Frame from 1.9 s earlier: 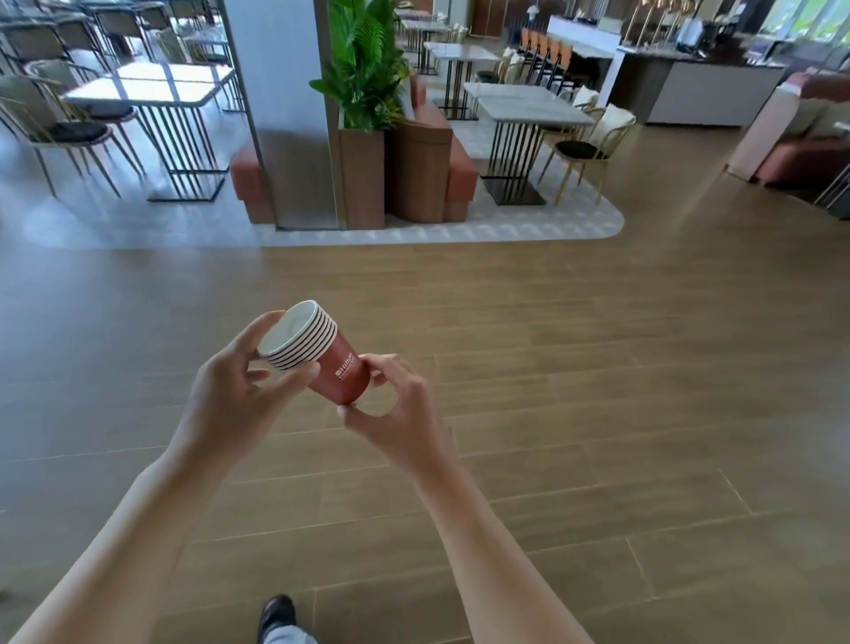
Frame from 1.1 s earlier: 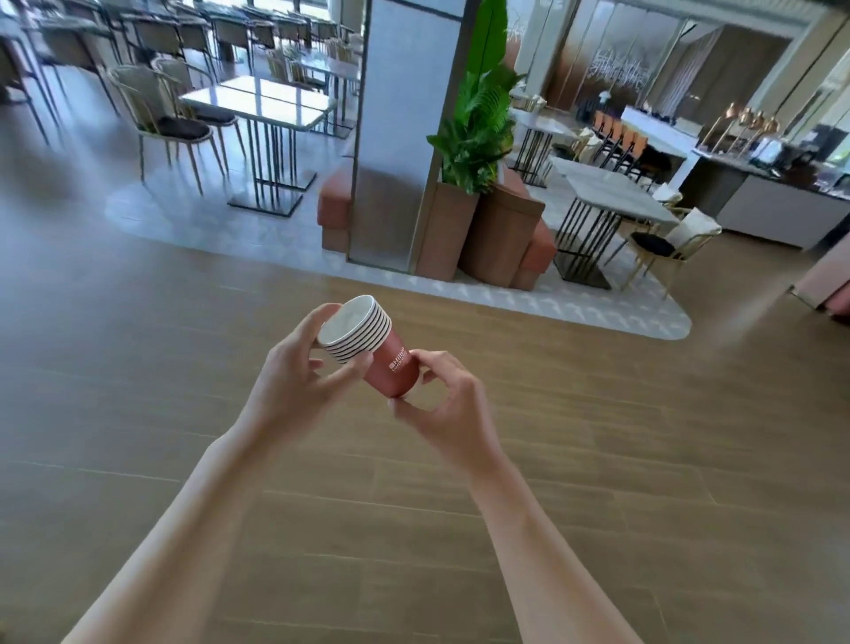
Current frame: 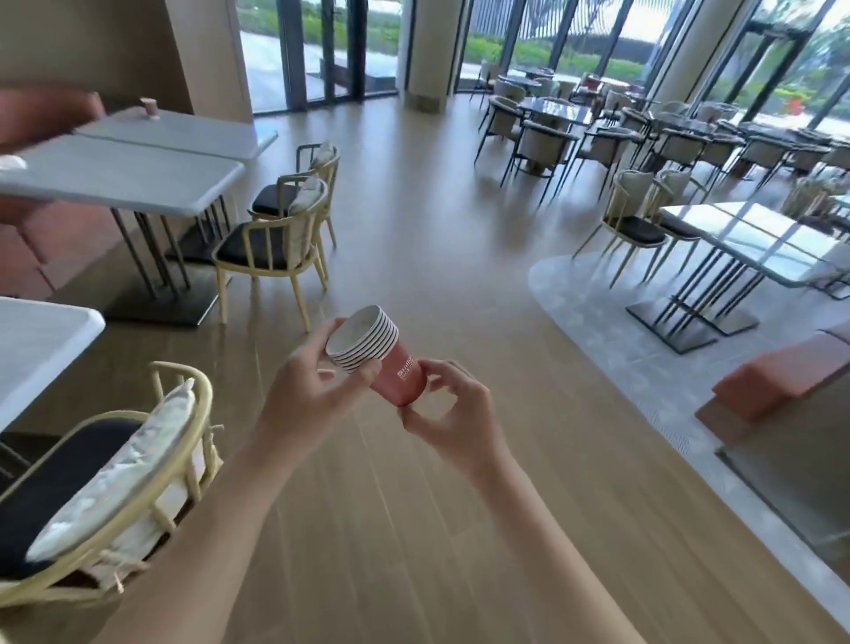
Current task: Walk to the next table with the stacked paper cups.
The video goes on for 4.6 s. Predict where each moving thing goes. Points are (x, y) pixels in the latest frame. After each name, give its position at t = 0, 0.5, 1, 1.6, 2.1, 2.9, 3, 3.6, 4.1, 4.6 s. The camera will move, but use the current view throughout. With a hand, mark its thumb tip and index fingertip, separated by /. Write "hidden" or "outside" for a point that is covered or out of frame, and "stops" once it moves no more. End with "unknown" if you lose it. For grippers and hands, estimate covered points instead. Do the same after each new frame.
stack of red paper cups: (377, 356) (433, 310) (411, 242) (308, 179) (264, 151) (254, 121) (253, 124) (162, 104) (78, 97) (28, 81)
left hand: (378, 359)/(360, 320) (437, 311)/(412, 278) (411, 232)/(403, 216) (304, 168)/(295, 164) (264, 145)/(250, 144) (262, 107)/(242, 107) (259, 111)/(241, 110) (159, 87)/(147, 92) (75, 83)/(58, 87) (29, 72)/(8, 73)
right hand: (405, 409)/(407, 367) (448, 356)/(454, 323) (425, 282)/(431, 258) (328, 207)/(329, 189) (288, 176)/(281, 156) (273, 147)/(265, 135) (272, 148)/(265, 136) (187, 128)/(180, 114) (109, 121)/(99, 107) (52, 99)/(38, 85)

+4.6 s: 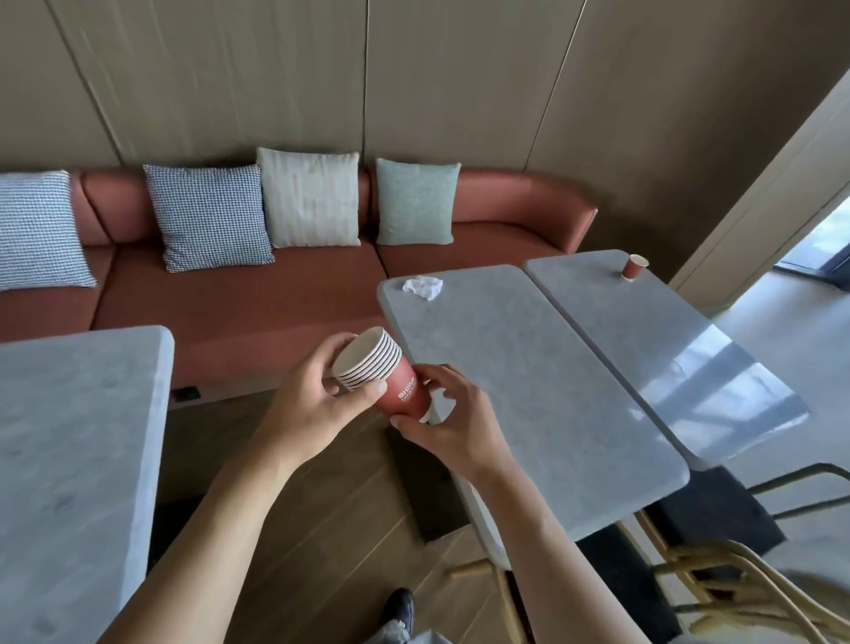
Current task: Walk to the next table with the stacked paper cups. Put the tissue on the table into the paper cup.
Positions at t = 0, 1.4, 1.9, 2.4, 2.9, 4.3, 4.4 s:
stack of red paper cups: (382, 373) (449, 226) (390, 205) (382, 196) (412, 185) (388, 233) (386, 235)
left hand: (381, 382)/(368, 345) (449, 224)/(447, 206) (389, 204)/(389, 189) (385, 199)/(385, 187) (414, 190)/(416, 177) (384, 241)/(394, 227) (383, 242)/(392, 228)
right hand: (394, 419)/(406, 369) (445, 251)/(461, 237) (390, 226)/(405, 215) (411, 234)/(423, 223) (434, 240)/(446, 235) (404, 278)/(420, 274) (408, 280)/(418, 276)

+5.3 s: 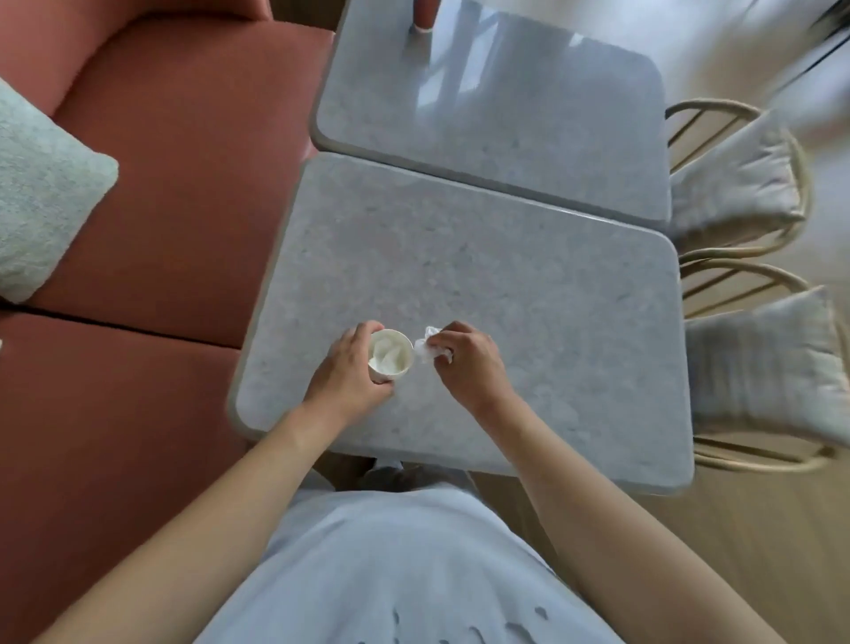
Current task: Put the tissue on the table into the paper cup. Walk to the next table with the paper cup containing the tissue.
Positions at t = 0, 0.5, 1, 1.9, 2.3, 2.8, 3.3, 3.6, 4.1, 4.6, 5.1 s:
stack of red paper cups: (389, 355) (410, 376) (420, 386) (411, 389) (408, 387) (415, 389) (447, 385) (491, 421) (650, 516) outside outside
crumpled white tissue: (432, 345) (415, 370) (418, 372) (397, 390) (394, 387) (403, 389) (435, 370) (480, 385) (620, 449) (837, 590) outside
left hand: (393, 384)/(383, 334) (418, 391)/(411, 355) (427, 412)/(410, 360) (394, 412)/(397, 381) (403, 417)/(395, 367) (421, 417)/(414, 364) (459, 422)/(449, 348) (491, 443)/(498, 372) (652, 529)/(686, 481) outside outside
right hand: (446, 357)/(427, 348) (430, 399)/(414, 379) (431, 424)/(404, 388) (442, 433)/(408, 396) (443, 426)/(415, 396) (468, 423)/(445, 391) (444, 439)/(479, 392) (458, 462)/(514, 431) (602, 551)/(649, 544) outside outside

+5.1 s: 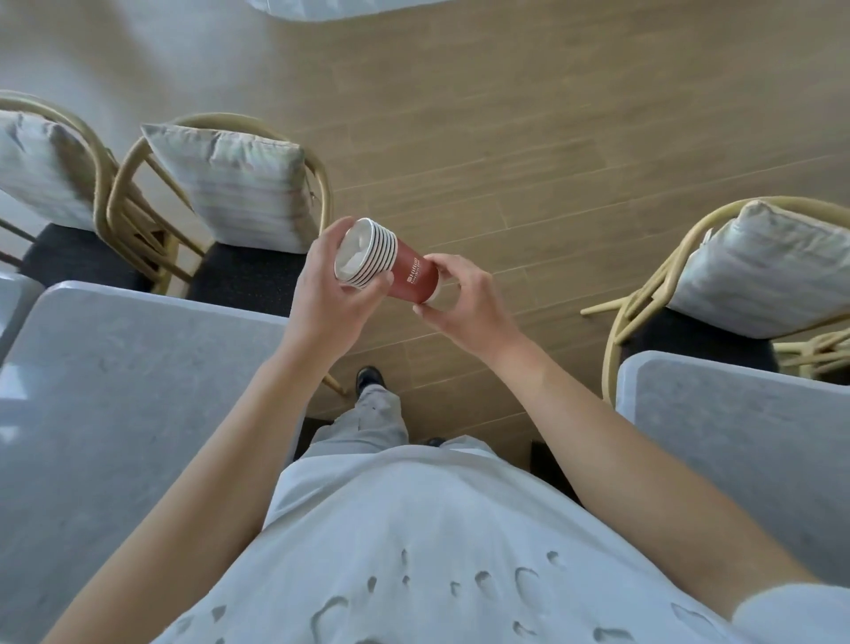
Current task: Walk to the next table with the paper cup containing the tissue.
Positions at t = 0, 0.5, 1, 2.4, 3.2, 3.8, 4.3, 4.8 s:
stack of red paper cups: (388, 262) (365, 127) (329, 69) outside outside outside outside outside
crumpled white tissue: (353, 258) (332, 122) (311, 57) outside outside outside outside outside
left hand: (385, 274)/(352, 219) (354, 130)/(334, 81) (323, 66)/(299, 20) outside outside outside outside outside
right hand: (422, 304)/(429, 261) (398, 178)/(408, 140) (364, 127)/(370, 86) outside outside outside outside outside

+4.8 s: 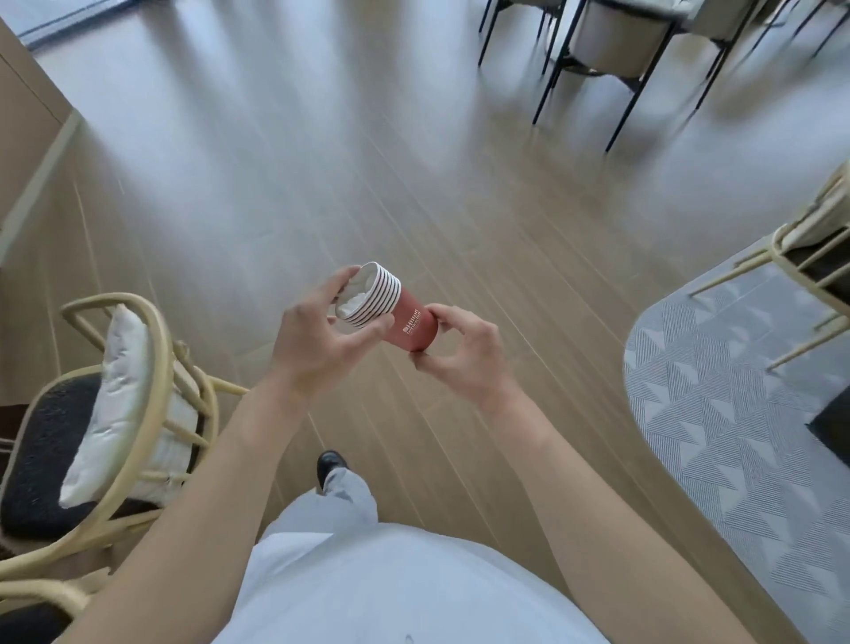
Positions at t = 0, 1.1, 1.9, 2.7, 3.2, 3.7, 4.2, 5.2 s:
stack of red paper cups: (388, 307) (145, 136) (205, 33) (34, 6) outside outside outside outside
crumpled white tissue: (355, 299) (111, 140) (179, 34) (7, 8) outside outside outside outside
left hand: (389, 317)/(367, 266) (130, 121)/(103, 109) (204, 12)/(174, 7) outside outside outside outside outside
right hand: (418, 354)/(422, 317) (199, 172)/(188, 145) (246, 68)/(232, 47) (86, 35)/(71, 18) outside outside outside outside

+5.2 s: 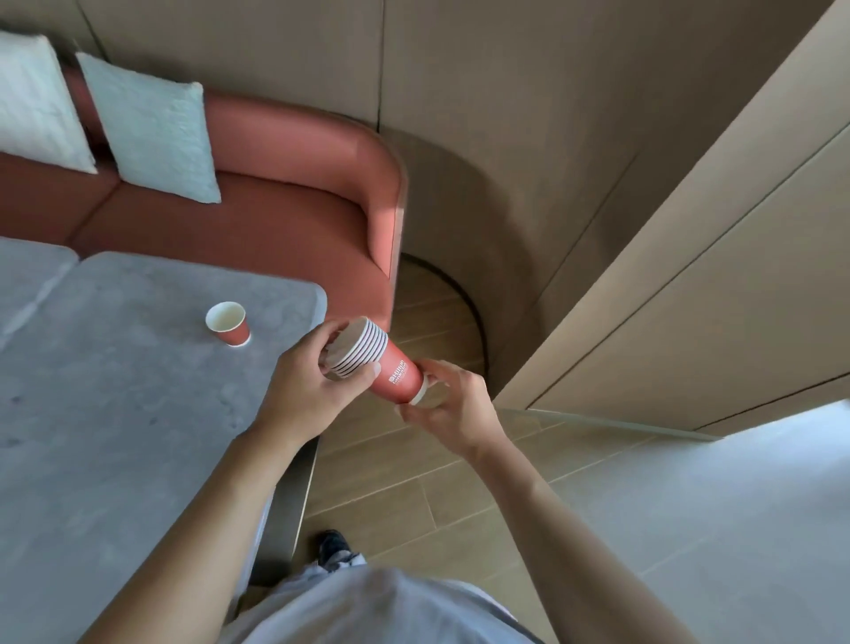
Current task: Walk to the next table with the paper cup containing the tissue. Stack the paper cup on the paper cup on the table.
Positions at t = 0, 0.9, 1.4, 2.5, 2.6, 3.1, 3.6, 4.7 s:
stack of red paper cups: (376, 361) (180, 316) (179, 353) (237, 390) (241, 390) (241, 389) (241, 389) (213, 364)
crumpled white tissue: (337, 349) (147, 321) (158, 362) (237, 393) (241, 393) (240, 392) (238, 391) (196, 378)
single red paper cup: (230, 324) (230, 324) (230, 324) (234, 333) (237, 335) (257, 364) (256, 374) (260, 381)
left hand: (375, 365)/(364, 328) (180, 309)/(145, 299) (198, 353)/(141, 357) (265, 381)/(215, 396) (271, 388)/(219, 394) (272, 382)/(220, 392) (273, 383)/(220, 392) (231, 359)/(176, 382)
right hand: (402, 410)/(407, 370) (236, 341)/(220, 317) (243, 338)/(220, 322) (249, 337)/(226, 313) (252, 339)/(232, 316) (276, 365)/(250, 341) (279, 372)/(252, 352) (279, 375)/(256, 363)

